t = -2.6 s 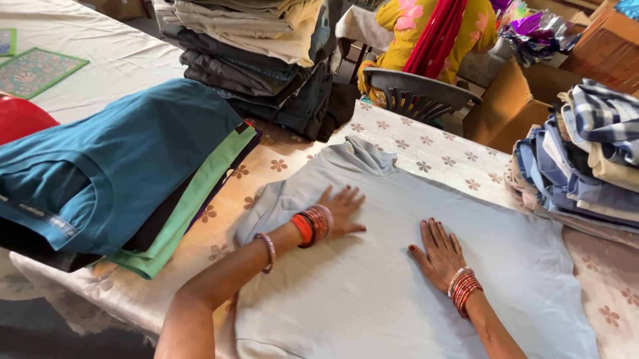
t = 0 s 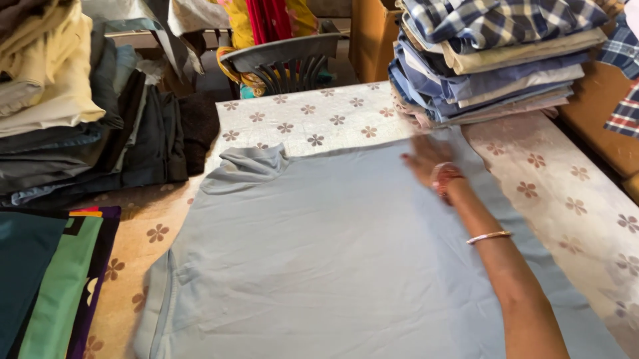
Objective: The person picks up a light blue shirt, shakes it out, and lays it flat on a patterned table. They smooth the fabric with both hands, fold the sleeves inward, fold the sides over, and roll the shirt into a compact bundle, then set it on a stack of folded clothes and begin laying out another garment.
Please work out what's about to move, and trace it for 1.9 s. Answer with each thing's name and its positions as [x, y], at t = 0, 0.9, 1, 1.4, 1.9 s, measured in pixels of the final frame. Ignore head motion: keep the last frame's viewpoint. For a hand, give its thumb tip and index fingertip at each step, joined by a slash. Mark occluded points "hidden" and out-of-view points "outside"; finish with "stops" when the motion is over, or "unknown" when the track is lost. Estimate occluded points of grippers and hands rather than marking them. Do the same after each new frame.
left hand: outside/[405, 353] [309, 252]/[291, 220] [305, 264]/[288, 226] [230, 258]/[210, 231] [316, 280]/[293, 238]
right hand: [401, 158]/[411, 136] [323, 254]/[328, 218] [342, 243]/[346, 208] [485, 203]/[500, 180] [383, 268]/[389, 227]

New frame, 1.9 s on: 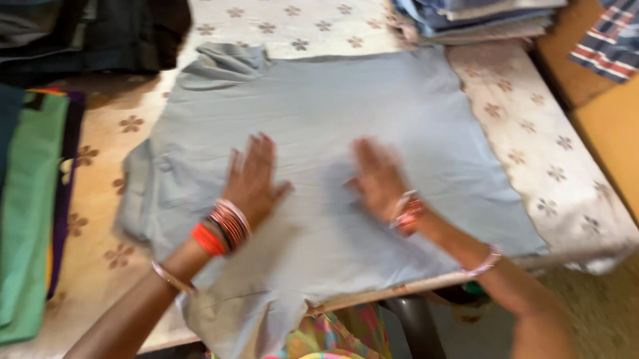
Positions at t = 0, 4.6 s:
light blue T-shirt: [319, 175] [317, 153]
left hand: [289, 184]/[267, 140] [172, 245]/[161, 215]
right hand: [355, 179]/[365, 141] [499, 186]/[503, 158]

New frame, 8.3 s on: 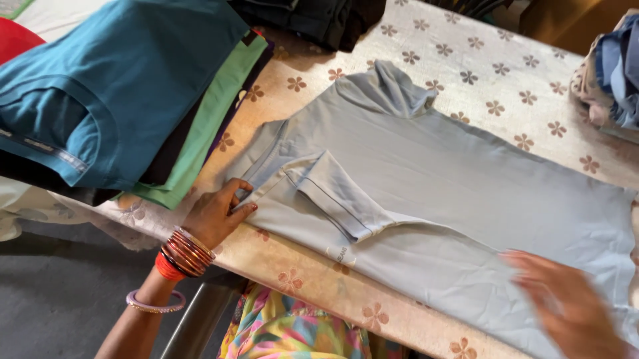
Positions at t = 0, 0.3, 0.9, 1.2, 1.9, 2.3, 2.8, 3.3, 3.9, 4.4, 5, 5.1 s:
light blue T-shirt: [429, 204] [442, 196] [440, 199] [446, 209] [433, 210] [440, 211] [446, 206] stops
left hand: [253, 207]/[246, 189] [257, 201]/[249, 182] [261, 204]/[255, 189] [285, 185]/[278, 169] [310, 160]/[304, 157] [340, 236]/[353, 200] unknown
right hand: [520, 275]/[520, 257] [374, 233]/[362, 219] [413, 204]/[415, 186] [395, 198]/[384, 178] [408, 179]/[413, 167] [367, 286]/[358, 243] outside/[433, 297] outside [624, 336]/outside [451, 199]/[457, 170] [401, 197]/[415, 181] [398, 203]/[404, 187]

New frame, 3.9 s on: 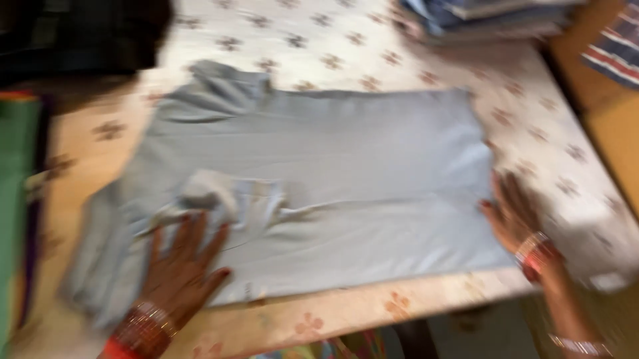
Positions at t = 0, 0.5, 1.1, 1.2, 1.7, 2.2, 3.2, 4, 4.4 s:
light blue T-shirt: [305, 189] [305, 189] [304, 184] [300, 188] [295, 194] [289, 199] [323, 186] [323, 186] [315, 190]
left hand: [230, 268]/[223, 221] [184, 189]/[219, 212] [185, 180]/[215, 214] [172, 178]/[212, 214] [202, 218]/[183, 201] [216, 214]/[200, 193] [252, 250]/[247, 203] [196, 99]/[184, 85] [233, 94]/[205, 55]
right hand: [481, 207]/[493, 174] [313, 174]/[306, 143] [271, 194]/[279, 170] [268, 202]/[267, 184] [282, 250]/[265, 248] [284, 250]/[257, 238] [354, 264]/[338, 213] [439, 113]/[436, 81] [432, 116]/[431, 87]

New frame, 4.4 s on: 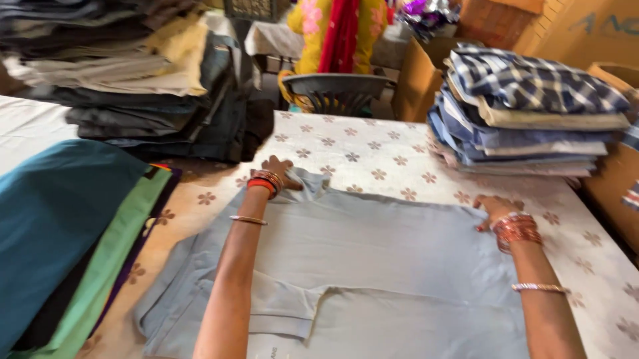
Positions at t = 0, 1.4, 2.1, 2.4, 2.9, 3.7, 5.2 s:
light blue T-shirt: [354, 279] [348, 301] [342, 300] [331, 287] [331, 296] [347, 306] [351, 302]
left hand: [301, 190]/[288, 161] [246, 265]/[253, 249] [212, 198]/[213, 192] [216, 202]/[214, 200] [229, 209]/[219, 207] [231, 223]/[231, 206] [236, 229]/[232, 226]
right hand: [479, 231]/[476, 205] [552, 308]/[537, 298] [438, 280]/[428, 269] [244, 308]/[234, 260] [242, 316]/[219, 293] [232, 347]/[234, 326] [555, 336]/[529, 312]

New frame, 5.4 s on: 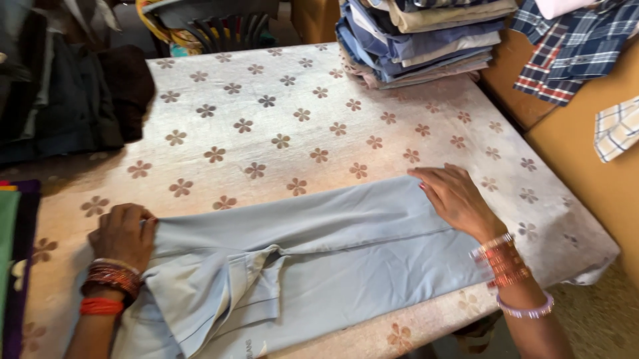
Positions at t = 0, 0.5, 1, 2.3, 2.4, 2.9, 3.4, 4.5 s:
light blue T-shirt: [305, 264] [308, 261] [308, 262] [308, 262] [308, 262] [308, 262] [318, 257] [314, 257]
left hand: [154, 223]/[148, 220] [150, 216]/[138, 212] [230, 245]/[231, 216] [233, 233]/[235, 208] [247, 247]/[249, 218] [277, 357]/[286, 341] [297, 277]/[297, 261] [295, 268]/[284, 256]
right hand: [431, 191]/[418, 175] [426, 175]/[428, 171] [332, 230]/[319, 200] [334, 227]/[326, 219] [356, 229]/[350, 221] [507, 255]/[511, 244] [479, 256]/[496, 242] [503, 269]/[510, 246]

